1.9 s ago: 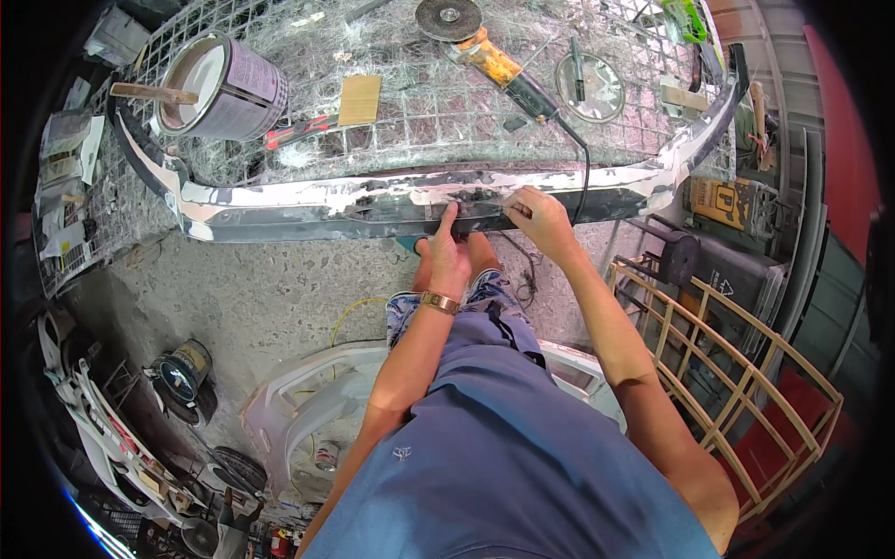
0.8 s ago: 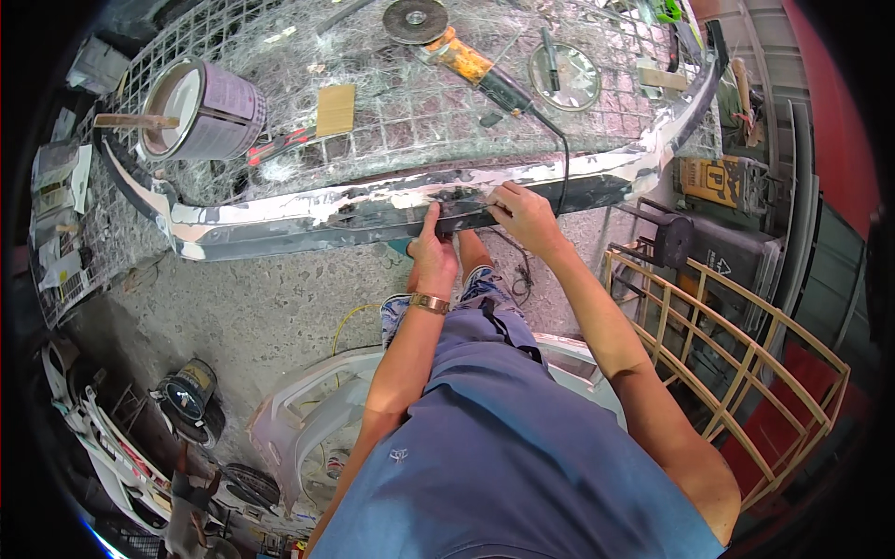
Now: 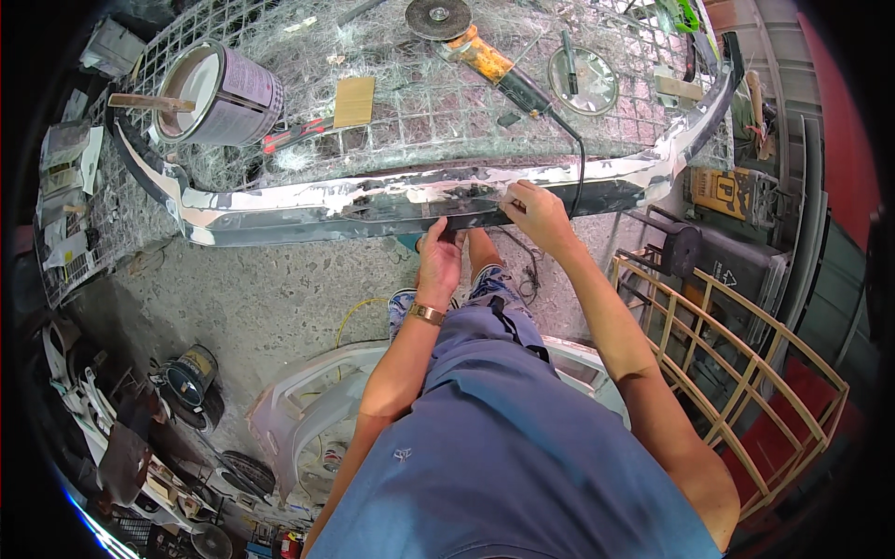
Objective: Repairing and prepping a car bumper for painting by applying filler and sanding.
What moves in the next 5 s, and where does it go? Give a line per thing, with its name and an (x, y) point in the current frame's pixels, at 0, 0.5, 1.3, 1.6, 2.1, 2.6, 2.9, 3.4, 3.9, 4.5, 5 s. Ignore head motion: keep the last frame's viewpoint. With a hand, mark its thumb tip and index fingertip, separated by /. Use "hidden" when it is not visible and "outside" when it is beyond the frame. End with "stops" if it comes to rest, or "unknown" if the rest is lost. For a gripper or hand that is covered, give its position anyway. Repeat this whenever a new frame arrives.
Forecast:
small piece of sandpaper: (510, 203) (510, 202) (509, 200) (507, 202) (506, 201) (508, 200) (507, 201) (508, 200) (508, 197) (507, 200) (533, 201)
left hand: (440, 216)/(444, 213) (441, 209)/(441, 205) (444, 207)/(435, 200) (443, 207)/(435, 200) (443, 206)/(435, 200) (454, 203)/(450, 199) (461, 204)/(456, 200) (463, 204)/(454, 198) (462, 203)/(454, 198) (462, 203)/(448, 199) (454, 201)/(444, 198)
right hand: (506, 205)/(514, 201) (506, 209)/(513, 204) (505, 205)/(512, 200) (505, 208)/(511, 201) (506, 207)/(511, 200) (504, 208)/(512, 199) (504, 207)/(512, 200) (508, 206)/(512, 202) (507, 207)/(512, 200) (509, 209)/(511, 197) (531, 210)/(530, 198)

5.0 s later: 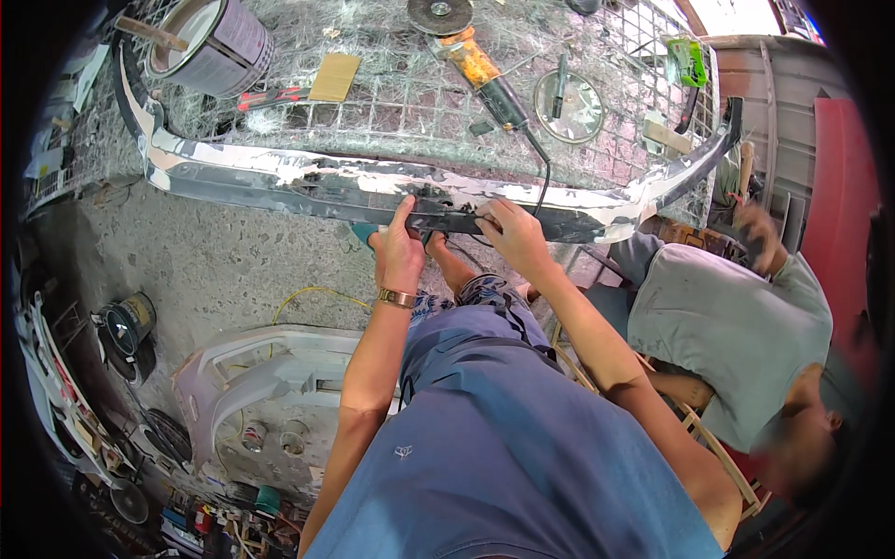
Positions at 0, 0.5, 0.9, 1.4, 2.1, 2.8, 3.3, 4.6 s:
small piece of sandpaper: (485, 215) (469, 212) (468, 210) (473, 203) (462, 203) stops
right hand: (481, 224)/(484, 212) (463, 217)/(467, 209) (462, 217)/(467, 208) (470, 210)/(469, 204) stops

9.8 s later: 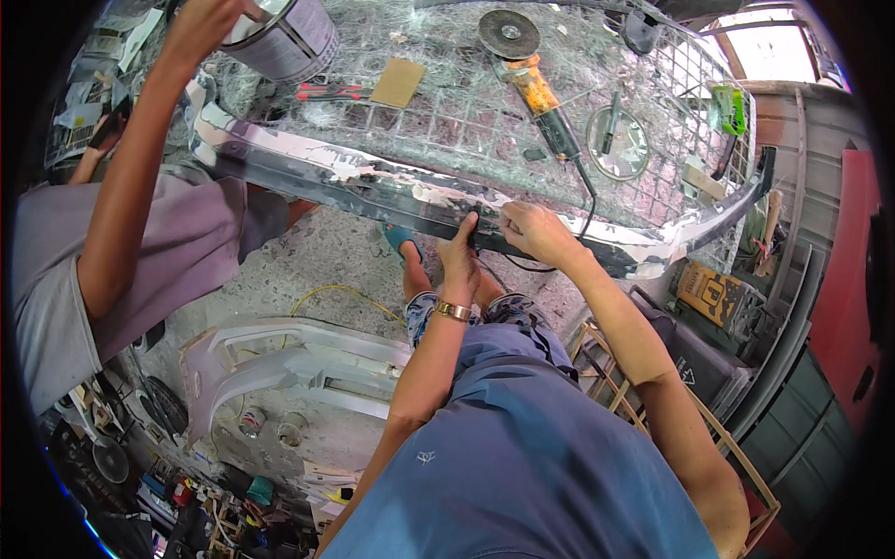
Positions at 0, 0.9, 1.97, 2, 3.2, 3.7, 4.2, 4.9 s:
left hand: (473, 217)/(460, 208) (454, 207)/(444, 197) (443, 215)/(438, 204) (442, 215)/(438, 204) (456, 209)/(444, 202) (448, 208)/(439, 197) stops

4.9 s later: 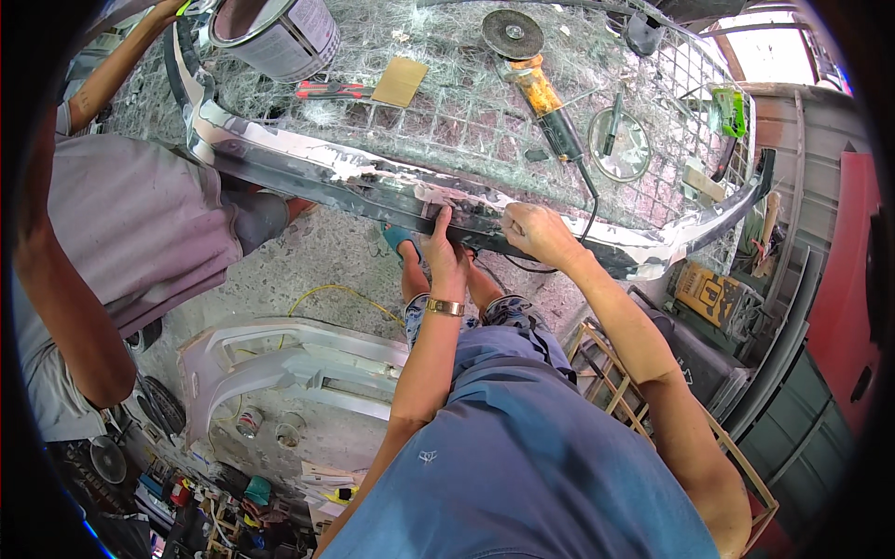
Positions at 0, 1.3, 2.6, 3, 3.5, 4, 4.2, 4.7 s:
small piece of sandpaper: (509, 222) (511, 223) (508, 224) (507, 223) (511, 224) (516, 223) (530, 237) (499, 280)
left hand: (447, 208)/(436, 198) (433, 213)/(435, 211) (476, 228)/(472, 219) (476, 225)/(468, 216) (473, 228)/(455, 210) (462, 221)/(462, 215) (439, 229)/(450, 222) (391, 264)/(391, 271)
right hand: (511, 230)/(516, 224) (511, 230)/(514, 224) (509, 238)/(514, 224) (507, 234)/(513, 224) (512, 235)/(514, 225) (515, 235)/(519, 226) (524, 248)/(529, 241) (498, 289)/(499, 281)

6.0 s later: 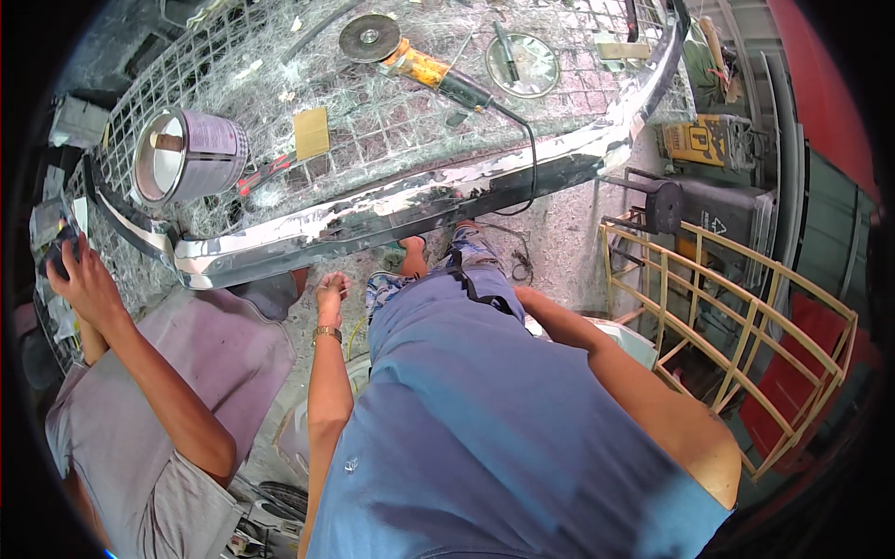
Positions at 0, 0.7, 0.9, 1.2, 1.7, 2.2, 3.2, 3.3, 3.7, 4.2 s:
small piece of sandpaper: hidden (484, 233) (473, 229) (471, 237) (486, 244) (476, 253) (413, 216) (416, 202) (427, 204) (383, 233)
left hand: (339, 273)/(343, 273) (349, 273)/(351, 290) (352, 270)/(354, 286) (354, 278)/(357, 287) (361, 278)/(362, 286) (362, 275)/(364, 283) (415, 335)/(420, 334) (405, 327)/(410, 328) (358, 298)/(361, 303) (317, 296)/(322, 299)
right hand: (504, 302)/(507, 296) (486, 236)/(483, 238) (476, 232)/(471, 231) (480, 243)/(477, 243) (492, 249)/(489, 247) (484, 261)/(472, 252) (426, 214)/(416, 209) (430, 205)/(417, 201) (433, 211)/(424, 204) (391, 239)/(381, 230)

